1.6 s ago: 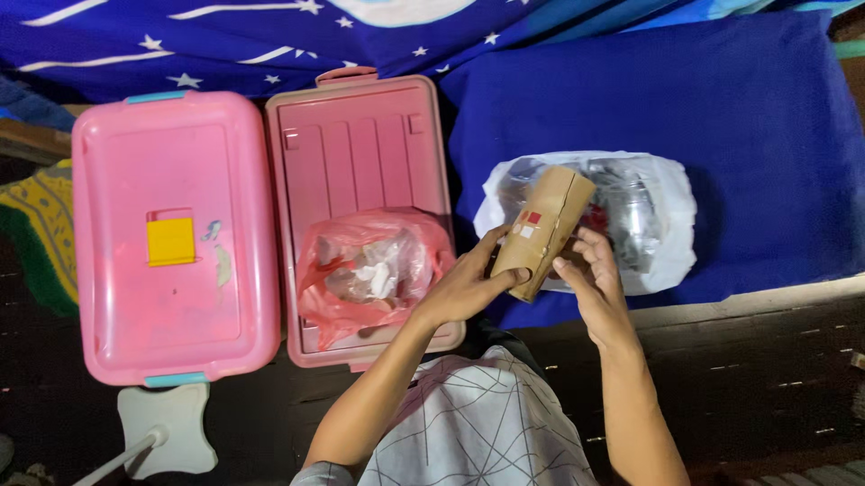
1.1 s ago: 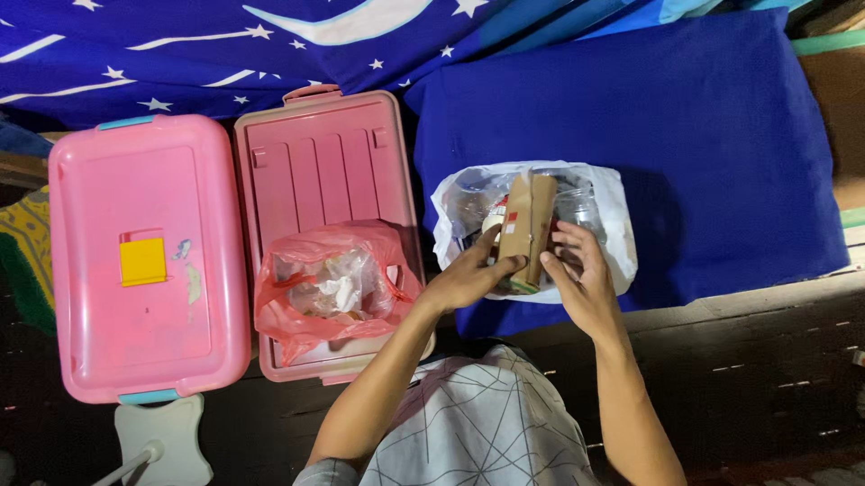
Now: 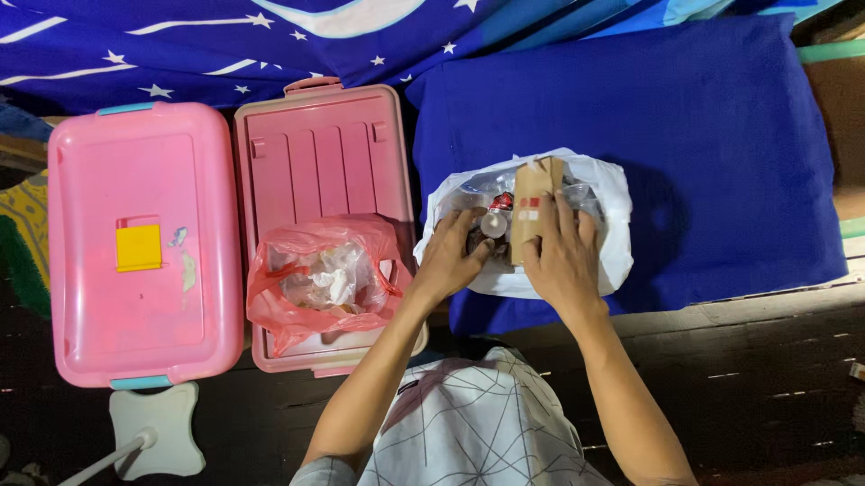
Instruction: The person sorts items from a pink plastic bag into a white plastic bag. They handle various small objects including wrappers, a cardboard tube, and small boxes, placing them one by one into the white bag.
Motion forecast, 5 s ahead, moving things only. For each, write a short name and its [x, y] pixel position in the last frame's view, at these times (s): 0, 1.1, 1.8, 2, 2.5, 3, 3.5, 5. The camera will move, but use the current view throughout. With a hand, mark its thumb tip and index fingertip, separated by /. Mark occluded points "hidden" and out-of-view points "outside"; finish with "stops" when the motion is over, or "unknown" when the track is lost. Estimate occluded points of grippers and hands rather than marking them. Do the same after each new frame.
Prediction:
brown cardboard tube: [535, 213] [540, 206] [555, 206] stops
pink plastic bag: [327, 281] [327, 281] [327, 284] [327, 284] [338, 278] [344, 277] [346, 279] [332, 286]
left hand: [488, 247]/[481, 211] [469, 244]/[467, 213] [340, 288]/[349, 276] [334, 298]/[337, 279] [329, 313]/[311, 275] [333, 313]/[318, 275] [335, 306]/[332, 292] [327, 286]/[323, 277]
right hand: [530, 238]/[547, 193] [501, 251]/[520, 204] [370, 303]/[362, 275] [350, 317]/[339, 291] [355, 305]/[359, 267] [346, 311]/[351, 271] [348, 307]/[343, 283] [340, 298]/[346, 271]

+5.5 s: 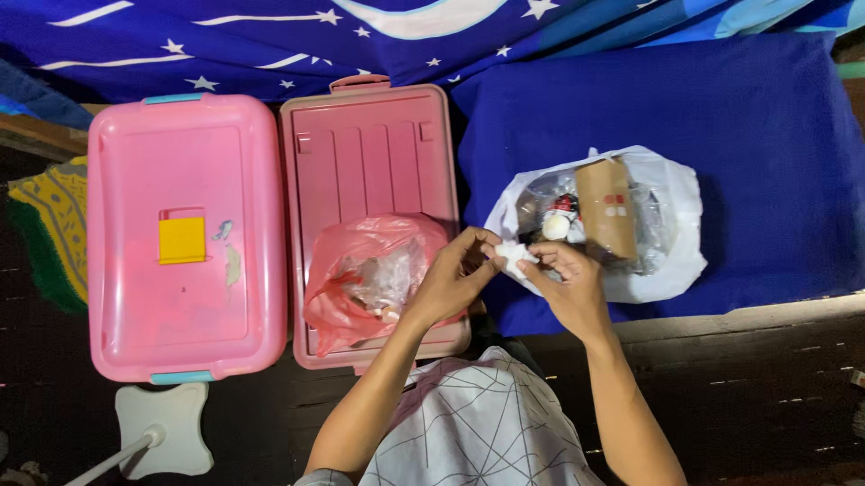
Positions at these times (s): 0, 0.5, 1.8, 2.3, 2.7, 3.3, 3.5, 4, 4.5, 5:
crumpled white tissue: [515, 257] [580, 207] [565, 191] stops
pink plastic bag: [374, 279] [374, 279] [374, 279] [374, 279] [374, 279] [392, 282] [394, 277] [390, 277] [381, 284] [381, 284]
left hand: [497, 265]/[493, 251] [519, 240]/[515, 229] [511, 239]/[506, 229] [457, 250]/[453, 242] [393, 279]/[391, 271] [355, 311]/[351, 289] [354, 305]/[347, 292] [356, 303]/[344, 285] [351, 294]/[349, 295] [359, 301]/[353, 274]
right hand: [521, 267]/[525, 253] [587, 218]/[589, 202] [561, 238]/[573, 181] [513, 252]/[518, 225] [412, 316]/[403, 297] [403, 311]/[394, 282] [392, 310]/[383, 285] [382, 313]/[378, 278] [391, 295]/[390, 287] [395, 298]/[393, 289]

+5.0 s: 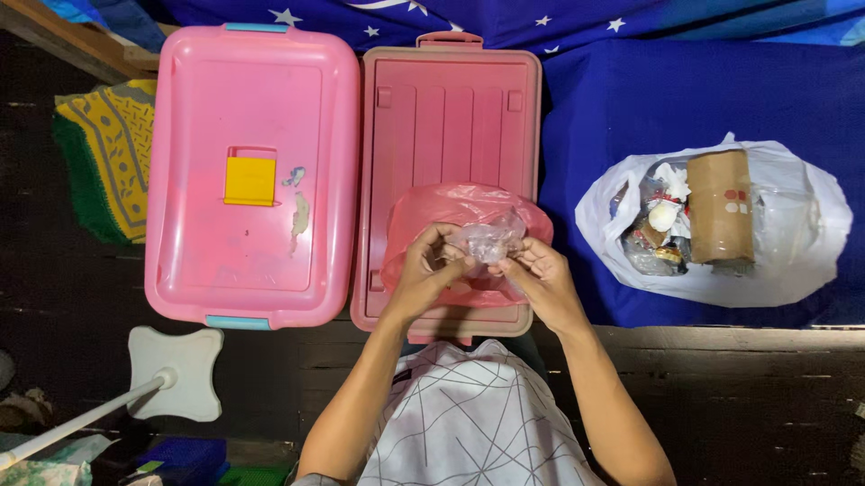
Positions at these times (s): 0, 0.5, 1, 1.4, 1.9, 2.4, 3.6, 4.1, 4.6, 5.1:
small crumpled clear plastic wrapper: [487, 242] [554, 248] [647, 239] [683, 209] [692, 202] [673, 205] [658, 217] stops
long clear plastic sleeve: hidden hidden hidden hidden hidden hidden hidden [504, 241] [468, 254] [468, 255]
left hand: [471, 260]/[464, 233] [544, 256]/[541, 245] [643, 249]/[640, 227] [665, 238]/[663, 218] [669, 229]/[668, 215] [659, 229]/[663, 215] [570, 234]/[569, 220] [480, 264]/[473, 244] [451, 276]/[444, 247] [453, 273]/[452, 253]
right hand: [503, 263]/[500, 254] [561, 276]/[563, 257] [652, 262]/[649, 255] [689, 237]/[693, 232] [690, 231]/[765, 180] [705, 228]/[710, 212] [618, 260]/[619, 238] [496, 296]/[489, 284] [467, 276]/[487, 234] [470, 269]/[474, 260]

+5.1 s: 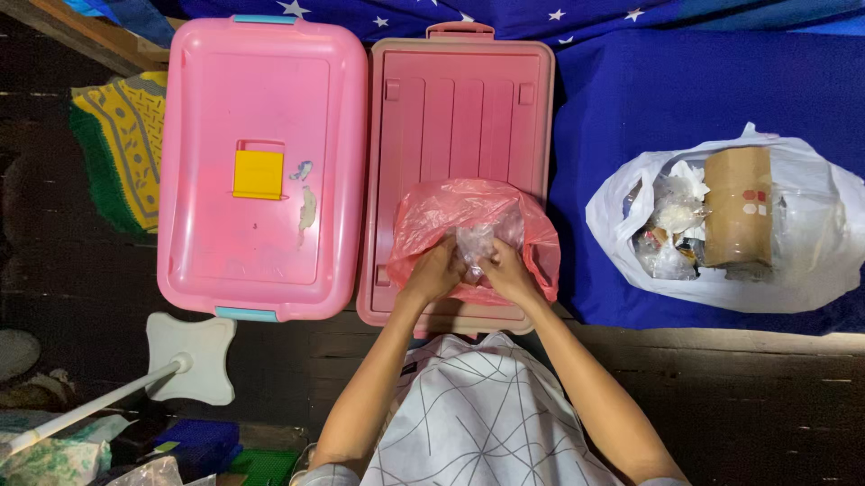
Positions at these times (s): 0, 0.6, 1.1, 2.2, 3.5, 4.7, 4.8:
long clear plastic sleeve: [477, 246] [491, 238] [566, 229] [712, 231] [730, 193] [723, 183] [722, 183]
left hand: [461, 263]/[461, 243] [465, 281]/[467, 258] [494, 253]/[489, 249] [625, 225]/[628, 218] [646, 195]/[641, 160] [659, 190]/[667, 183] [657, 187]/[661, 183]
right hand: [478, 260]/[483, 251] [498, 264]/[495, 255] [561, 251]/[554, 242] [744, 238]/[718, 255] [694, 226]/[701, 195] [670, 198]/[673, 179] [669, 198]/[671, 181]

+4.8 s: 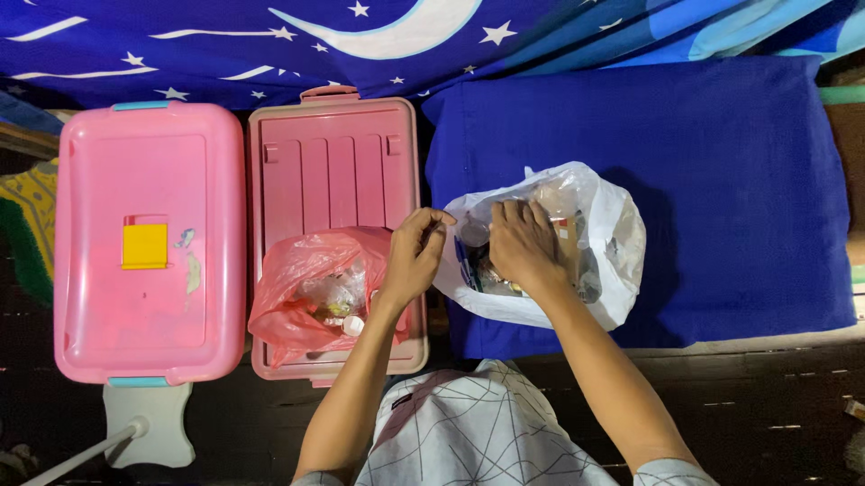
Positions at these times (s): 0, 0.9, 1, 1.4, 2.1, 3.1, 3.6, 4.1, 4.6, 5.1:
translucent plastic bag with green scraps: [331, 293] [331, 293] [331, 293] [331, 293] [318, 290] [292, 302] [293, 305] [280, 292] [305, 279] [405, 270]
pink plastic bag: [324, 293] [324, 293] [324, 293] [331, 302] [348, 283] [334, 293] [340, 291] stops
white plastic bag: [539, 247] [567, 248] stops
left hand: [440, 227]/[449, 221] [353, 276]/[353, 269] [326, 286]/[338, 292] [318, 315]/[319, 298] [323, 297]/[316, 284] [291, 312]/[288, 290] [286, 330]/[269, 279] [276, 318]/[271, 299] [286, 302]/[279, 295] [374, 324]/[371, 271]
right hand: [494, 226]/[499, 208] [387, 323]/[377, 306] [358, 348]/[349, 333] [339, 339]/[330, 308] [333, 296]/[343, 274] [330, 322]/[334, 297] [337, 328]/[340, 309] [326, 308]/[329, 280] [351, 308]/[354, 296] [451, 297]/[449, 277]

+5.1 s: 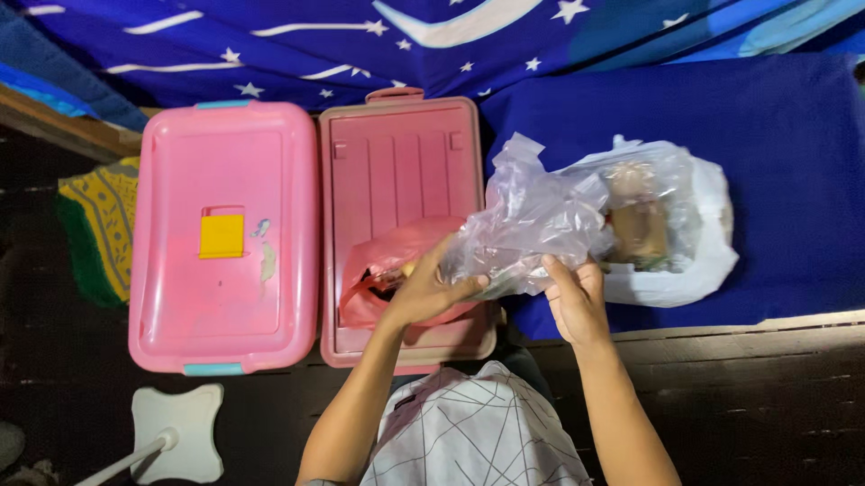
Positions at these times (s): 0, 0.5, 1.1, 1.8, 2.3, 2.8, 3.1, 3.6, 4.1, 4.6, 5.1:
translucent plastic bag with green scraps: [524, 227] [626, 187] [671, 192] [715, 239] [695, 236] [719, 247] [710, 252] [716, 261] [639, 258] [644, 267] [644, 267]
white plastic bag: [642, 225] [642, 225] [613, 237] [616, 222] [619, 225] [610, 223] [617, 230] [629, 233] [625, 222] [638, 231] [638, 231]
left hand: [487, 282]/[480, 235] [550, 230]/[561, 207] [587, 224]/[609, 200] [629, 274]/[644, 233] [613, 276]/[626, 239] [651, 283]/[653, 266] [639, 273]/[664, 255] [651, 294]/[670, 277] [572, 258]/[586, 241] [565, 240]/[582, 219] [442, 270]/[450, 255]
right hand: [549, 262]/[545, 244] [638, 246]/[639, 233] [634, 305]/[635, 284] [643, 302]/[644, 295] [680, 267]/[706, 243] [711, 253]/[713, 248] [714, 273]/[710, 273] [720, 249]/[723, 244] [620, 286]/[626, 262] [618, 261]/[627, 244] [492, 290]/[496, 280]

